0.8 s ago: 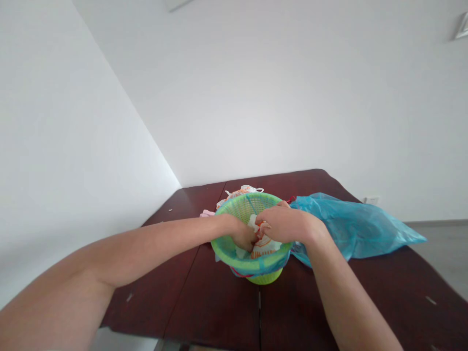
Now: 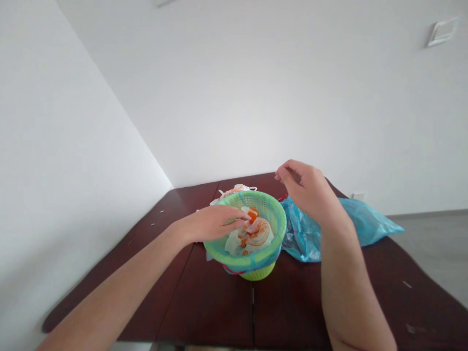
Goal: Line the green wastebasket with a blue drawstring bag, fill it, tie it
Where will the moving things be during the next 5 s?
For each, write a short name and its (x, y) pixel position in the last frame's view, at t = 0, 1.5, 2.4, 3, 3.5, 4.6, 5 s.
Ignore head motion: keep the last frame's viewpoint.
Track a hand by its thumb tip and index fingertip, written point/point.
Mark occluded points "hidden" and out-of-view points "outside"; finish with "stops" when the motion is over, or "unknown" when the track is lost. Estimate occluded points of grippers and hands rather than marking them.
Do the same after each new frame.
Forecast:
blue drawstring bag: (246, 244) (248, 249) (256, 240) (252, 219) (247, 235) (253, 219) (263, 232)
left hand: (245, 223)/(251, 223) (221, 293)/(227, 297) (214, 244)/(220, 249) (213, 189)/(217, 201) (225, 272)/(232, 273) (192, 184)/(201, 183) (204, 251)/(210, 239)
right hand: (278, 171)/(276, 181) (256, 281)/(239, 267) (300, 236)/(291, 230) (279, 180)/(282, 189) unknown

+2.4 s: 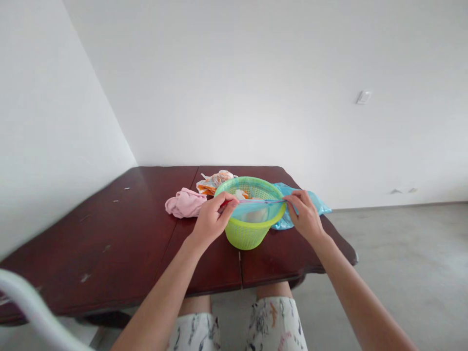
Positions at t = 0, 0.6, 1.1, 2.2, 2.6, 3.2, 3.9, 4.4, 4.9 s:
blue drawstring bag: (256, 207) (250, 194) (256, 199) (255, 191) (264, 200) (242, 206) (247, 213) (245, 215) (237, 208)
left hand: (237, 201)/(235, 208) (239, 160)/(234, 172) (248, 218)/(251, 219) (225, 152)/(222, 155) (235, 202)/(235, 197) (221, 209)/(214, 222) (248, 210)/(248, 202) (244, 208)/(239, 211) (207, 163)/(210, 166)
right hand: (288, 202)/(282, 200) (270, 168)/(271, 175) unknown

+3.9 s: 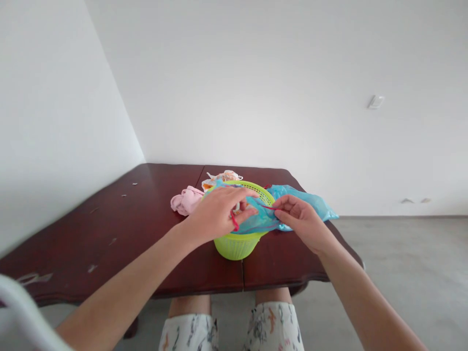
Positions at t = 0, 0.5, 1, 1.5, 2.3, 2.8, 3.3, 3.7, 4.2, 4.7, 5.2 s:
blue drawstring bag: (252, 214) (250, 217) (243, 210) (237, 198) (239, 218) (234, 249) (227, 218) (209, 218) (235, 236) (228, 223) (237, 231)
left hand: (254, 211)/(254, 203) (249, 209)/(244, 211) (216, 162)/(218, 165) (176, 135)/(195, 145) (238, 165)/(225, 135) unknown
right hand: (272, 211)/(274, 208) (297, 197)/(296, 197) (309, 197)/(315, 172) (318, 178)/(311, 181) (310, 178)/(299, 173) (254, 200)/(242, 195) (249, 197)/(238, 197) (223, 222)/(197, 210) (258, 207)/(253, 198) (239, 237)/(239, 241) (254, 206)/(241, 195)

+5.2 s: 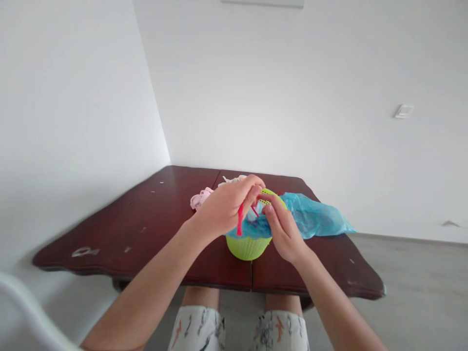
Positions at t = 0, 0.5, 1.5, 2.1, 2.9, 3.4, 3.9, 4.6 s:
blue drawstring bag: (251, 224) (259, 222) (280, 142) (267, 166) (264, 176) stops
pink cloth: (200, 199) (200, 199) (200, 199) (200, 199) (200, 199) (199, 221) (198, 246) (285, 272)
left hand: (262, 189)/(265, 193) (248, 210)/(274, 199) (228, 224)/(225, 200) (211, 218)/(214, 209) (215, 221)/(214, 215) unknown
right hand: (266, 206)/(255, 196) (269, 192)/(262, 201) (310, 131)/(313, 123) (273, 163)/(276, 149) unknown

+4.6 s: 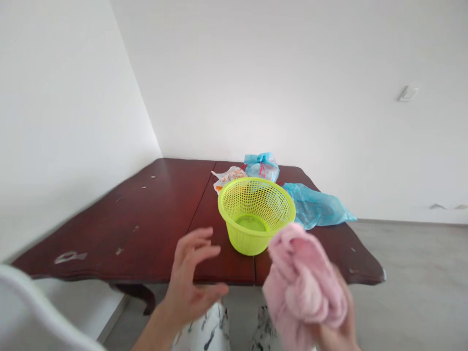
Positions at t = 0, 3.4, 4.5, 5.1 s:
blue drawstring bag: (318, 207) (318, 207) (318, 207) (330, 264)
pink cloth: (301, 285) (176, 208) (193, 207) (193, 207)
left hand: (226, 285)/(218, 248) (185, 213)/(169, 197) (202, 250)/(208, 250) (282, 283)/(274, 285)
right hand: (292, 288)/(301, 254) (219, 243)/(198, 235) unknown

